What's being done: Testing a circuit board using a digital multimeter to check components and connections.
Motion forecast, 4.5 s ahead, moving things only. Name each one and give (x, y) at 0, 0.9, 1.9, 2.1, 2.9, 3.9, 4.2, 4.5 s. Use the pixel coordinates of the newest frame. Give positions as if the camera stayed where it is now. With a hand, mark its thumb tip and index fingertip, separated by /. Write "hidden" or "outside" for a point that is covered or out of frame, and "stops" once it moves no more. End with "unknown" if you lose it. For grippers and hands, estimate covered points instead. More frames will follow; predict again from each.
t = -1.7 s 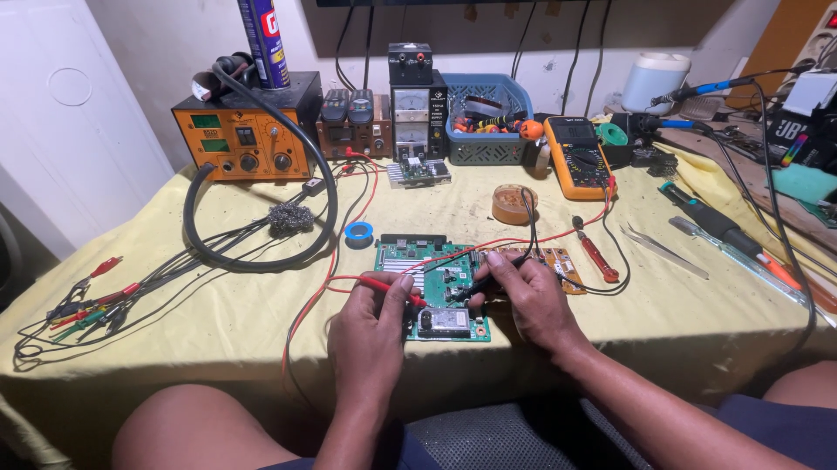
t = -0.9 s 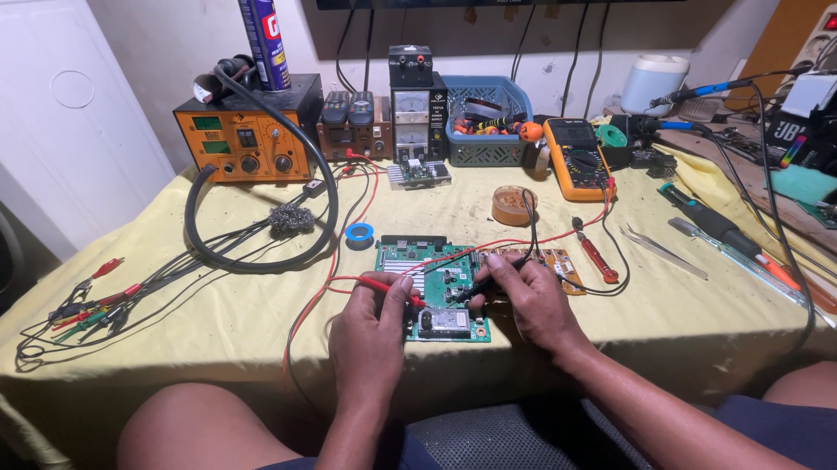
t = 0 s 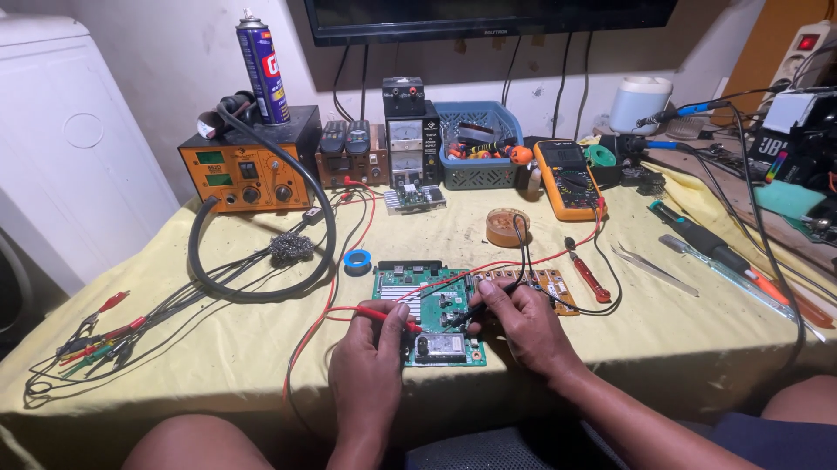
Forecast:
right hand: (482, 284)/(469, 307) (481, 284)/(469, 307) (481, 285)/(469, 308) (481, 285)/(469, 309) (482, 286)/(470, 308) (478, 281)/(465, 290) (467, 281)/(457, 291) (464, 283)/(454, 294)

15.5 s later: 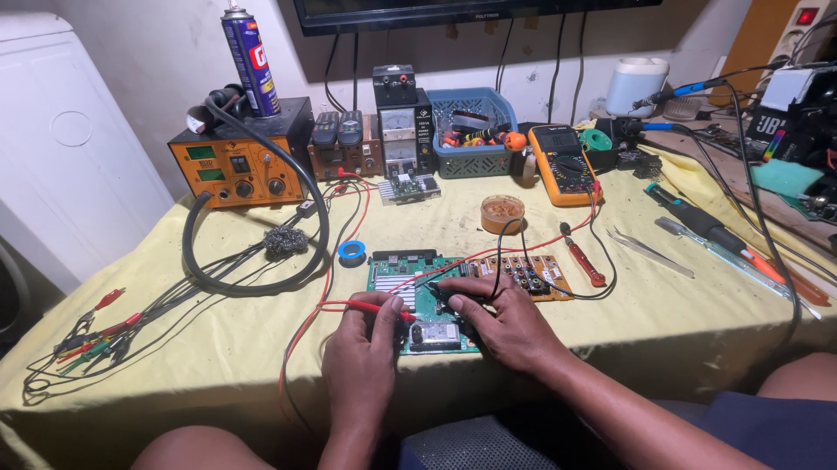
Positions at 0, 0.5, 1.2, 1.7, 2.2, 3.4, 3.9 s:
black multimeter probe: (460, 296) (461, 295) (462, 295) (462, 296) (474, 284) stops
right hand: (455, 299)/(439, 285) (454, 300)/(438, 287) (454, 301)/(442, 279) (454, 302)/(439, 280) (465, 286)/(452, 273) (475, 281)/(454, 287) (477, 279)/(456, 286)

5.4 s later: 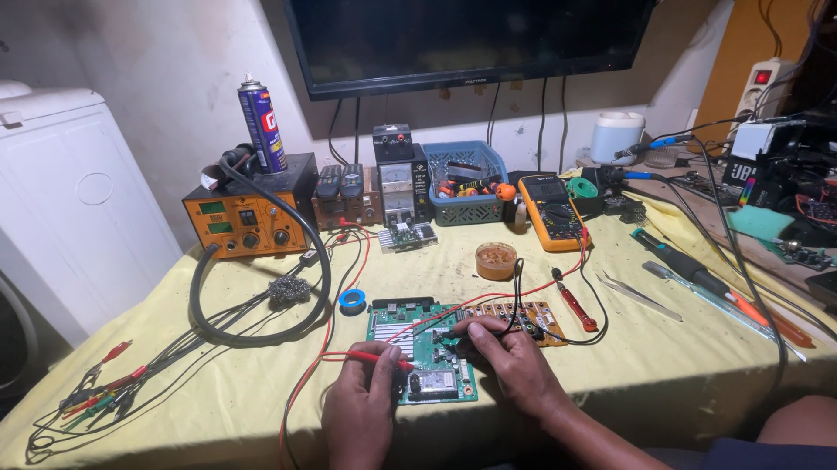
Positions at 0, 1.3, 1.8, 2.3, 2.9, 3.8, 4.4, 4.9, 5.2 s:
right hand: (472, 328)/(453, 335) (473, 328)/(454, 334) (473, 329)/(455, 333) (473, 331)/(455, 333) (458, 320)/(443, 314) (454, 330)/(441, 319) stops

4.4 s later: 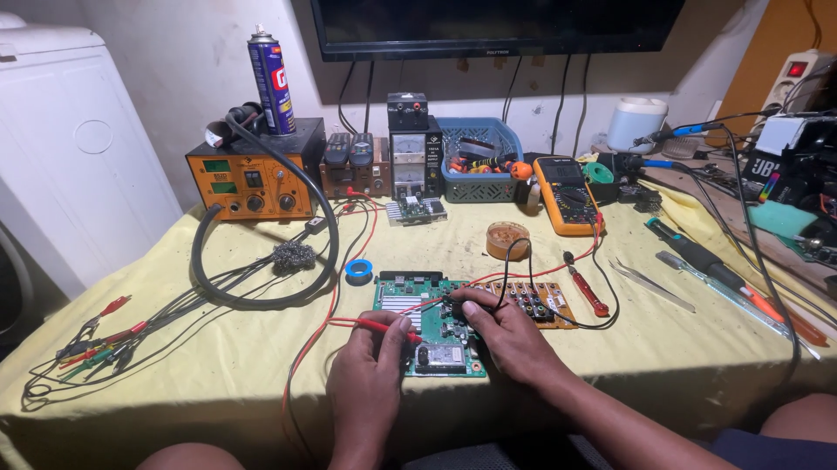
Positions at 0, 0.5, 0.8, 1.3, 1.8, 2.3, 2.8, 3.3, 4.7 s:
black multimeter probe: (471, 303) (471, 303) (470, 303) (470, 303) (474, 297) (468, 297) (468, 297) (461, 298) (454, 295)
right hand: (466, 305)/(449, 296) (466, 303)/(446, 300) (468, 304)/(448, 297) (466, 306)/(446, 299) (471, 299)/(454, 291) (465, 297)/(450, 290) (467, 297)/(450, 289) (455, 297)/(439, 291) (445, 293)/(433, 290)

